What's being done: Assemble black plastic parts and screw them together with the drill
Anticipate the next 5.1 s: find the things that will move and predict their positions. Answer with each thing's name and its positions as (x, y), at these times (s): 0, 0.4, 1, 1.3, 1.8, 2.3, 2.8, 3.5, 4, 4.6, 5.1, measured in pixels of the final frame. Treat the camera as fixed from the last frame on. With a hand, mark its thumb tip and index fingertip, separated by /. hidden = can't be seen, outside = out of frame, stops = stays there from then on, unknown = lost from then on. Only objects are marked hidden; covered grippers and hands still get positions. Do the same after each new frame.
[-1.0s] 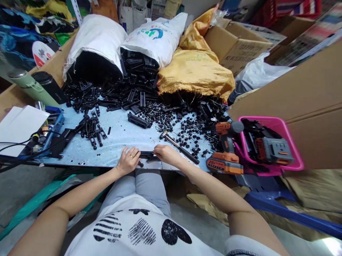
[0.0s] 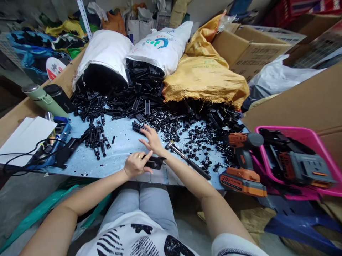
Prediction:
black plastic channel housing: (151, 160) (144, 139) stops
black plastic channel housing: (148, 107) (147, 106) (150, 121) (147, 162) (153, 162) (155, 160) (153, 161) (148, 163) (139, 165) (137, 167) (145, 168)
black forked plastic arm: hidden hidden hidden hidden hidden hidden hidden hidden (166, 170) (162, 173) (159, 174)
short black plastic link: hidden hidden hidden hidden (137, 151) (145, 158) (148, 154) hidden hidden hidden (138, 177)
left hand: (153, 176)/(153, 154) (152, 140)/(148, 130) (102, 116)/(101, 115) (100, 117)/(99, 118) (137, 151)/(139, 145) (145, 162)/(148, 153) (146, 155)/(150, 147) (146, 163)/(153, 160) (150, 168)/(152, 162) (153, 177)/(150, 165) (157, 156)/(156, 147)
right hand: (141, 141)/(140, 135) (146, 113)/(148, 109) (149, 126)/(145, 121) (150, 166)/(153, 153) (151, 156)/(148, 148) (153, 165)/(149, 151) (149, 161)/(152, 146) (184, 114)/(183, 118) (168, 175)/(167, 169) (158, 175)/(160, 171) (160, 175)/(162, 171)

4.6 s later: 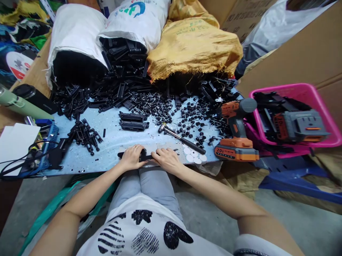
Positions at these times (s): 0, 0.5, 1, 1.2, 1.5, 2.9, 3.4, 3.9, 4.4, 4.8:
black plastic channel housing: (131, 155) (139, 154) (140, 154) (140, 154) (140, 154) (137, 154) (141, 155) (141, 155) (148, 195) (135, 137)
black forked plastic arm: (158, 156) (156, 157) (161, 157) (161, 157) (161, 157) (161, 157) (155, 156) (156, 156) (168, 197) hidden
left hand: (148, 161)/(144, 151) (149, 141)/(147, 133) (161, 119)/(161, 120) (160, 118)/(159, 118) (119, 143)/(118, 149) (123, 152)/(123, 153) (140, 158)/(141, 152) (143, 160)/(138, 154) (130, 204)/(151, 178) (144, 142)/(144, 134)
right hand: (152, 159)/(154, 155) (154, 158)/(156, 154) (178, 125)/(177, 124) (172, 120)/(175, 118) (172, 123)/(172, 122) (149, 151)/(150, 153) (150, 159)/(148, 153) (153, 161)/(159, 153) (155, 169)/(144, 161) (131, 108)/(132, 108)

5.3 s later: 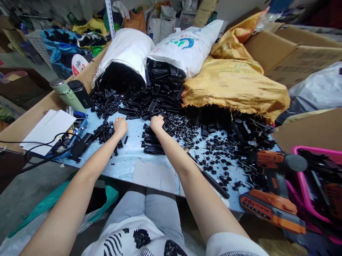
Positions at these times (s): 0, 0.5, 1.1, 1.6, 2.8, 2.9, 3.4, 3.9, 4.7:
black plastic channel housing: (157, 133) (158, 149) (167, 175) (172, 175) (164, 177) (162, 178) (156, 176) (151, 176) (170, 178)
black forked plastic arm: hidden hidden hidden hidden hidden hidden (195, 183) (193, 202) (202, 204)
short black plastic link: hidden (132, 123) (154, 167) (161, 171) hidden hidden hidden hidden (158, 182)
left hand: (128, 123)/(127, 119) (132, 127)/(131, 122) (155, 168)/(155, 159) (160, 173)/(163, 164) (156, 175)/(164, 173) (156, 175)/(162, 172) (160, 178)/(162, 172) (167, 189)/(165, 173) (184, 150)/(184, 152)
right hand: (154, 121)/(156, 120) (172, 152)/(170, 146) (167, 164)/(164, 154) (168, 176)/(165, 160) (199, 117)/(196, 116) (200, 118)/(196, 118) (179, 171)/(182, 165) (170, 188)/(173, 183) (184, 190)/(184, 184)

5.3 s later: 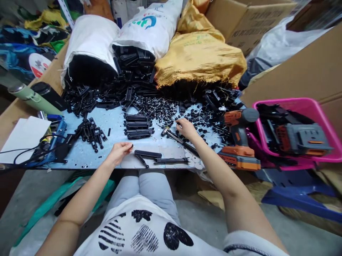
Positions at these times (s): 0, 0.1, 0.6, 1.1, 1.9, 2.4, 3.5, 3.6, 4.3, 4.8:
black plastic channel housing: (148, 154) (147, 154) (148, 154) (147, 154) (147, 154) (143, 155) (143, 168) (145, 192) (137, 148) (134, 136)
black forked plastic arm: (171, 161) (171, 161) (171, 161) (171, 161) (164, 160) (171, 159) (162, 172) (163, 198) (147, 152) hidden
left hand: (134, 143)/(133, 145) (133, 148)/(132, 150) (137, 149)/(136, 149) (136, 154)/(139, 150) (161, 167)/(157, 154) (144, 163)/(143, 165) (147, 164)/(141, 165) (141, 180)/(142, 180) (147, 158)/(143, 145) (141, 136)/(138, 125)
right hand: (177, 125)/(174, 122) (175, 128)/(172, 124) (162, 153)/(160, 153) (160, 155)/(159, 155) (163, 164)/(158, 155) (138, 162)/(134, 152) (166, 177)/(173, 171) (169, 195)/(170, 186) (140, 135)/(141, 120) (128, 96)/(134, 94)

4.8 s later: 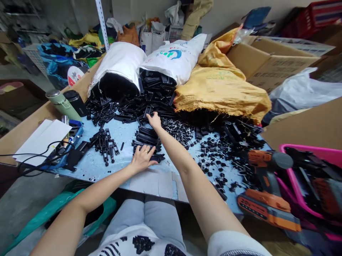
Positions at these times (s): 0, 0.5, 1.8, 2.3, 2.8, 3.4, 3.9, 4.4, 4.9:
black plastic channel housing: (148, 112) (151, 118) (164, 178) (158, 174) (157, 180) (161, 170) (153, 185) (148, 178) (143, 181)
black forked plastic arm: hidden hidden hidden hidden hidden (169, 202) (161, 179) (168, 193) (169, 194)
short black plastic link: hidden hidden (153, 178) (150, 171) hidden hidden hidden hidden hidden
left hand: (155, 158)/(154, 146) (129, 123)/(132, 122) (155, 183)/(157, 172) (152, 177)/(154, 167) (156, 179)/(164, 178) (158, 166)/(159, 162) (156, 178)/(160, 176) (155, 185)/(159, 178) (162, 205)/(160, 182)
right hand: (147, 114)/(153, 112) (154, 120)/(152, 120) (162, 184)/(158, 169) (156, 182)/(155, 167) (226, 124)/(225, 126) (173, 196)/(168, 191) (162, 180)/(168, 174) (170, 200)/(172, 195) (166, 199)/(169, 193)

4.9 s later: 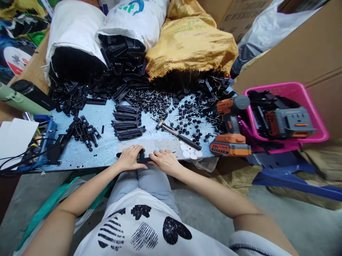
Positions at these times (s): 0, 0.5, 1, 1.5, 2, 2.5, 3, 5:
black plastic channel housing: (130, 154) (132, 154) (142, 151) (140, 151) (142, 152) (145, 151) (146, 195) hidden
black forked plastic arm: (154, 159) (157, 156) (163, 155) (163, 155) (163, 155) (157, 155) (166, 198) hidden
left hand: (147, 167)/(143, 151) (151, 159)/(148, 148) (153, 121)/(156, 120) (124, 150)/(123, 148) (127, 152)/(130, 150) (140, 159)/(144, 151) (132, 188)/(142, 187) (148, 129)/(139, 118)
right hand: (150, 162)/(152, 158) (153, 156)/(156, 153) (175, 126)/(174, 123) (164, 125)/(161, 120) (154, 148)/(153, 148) (153, 154)/(150, 151) (163, 189)/(162, 188) unknown

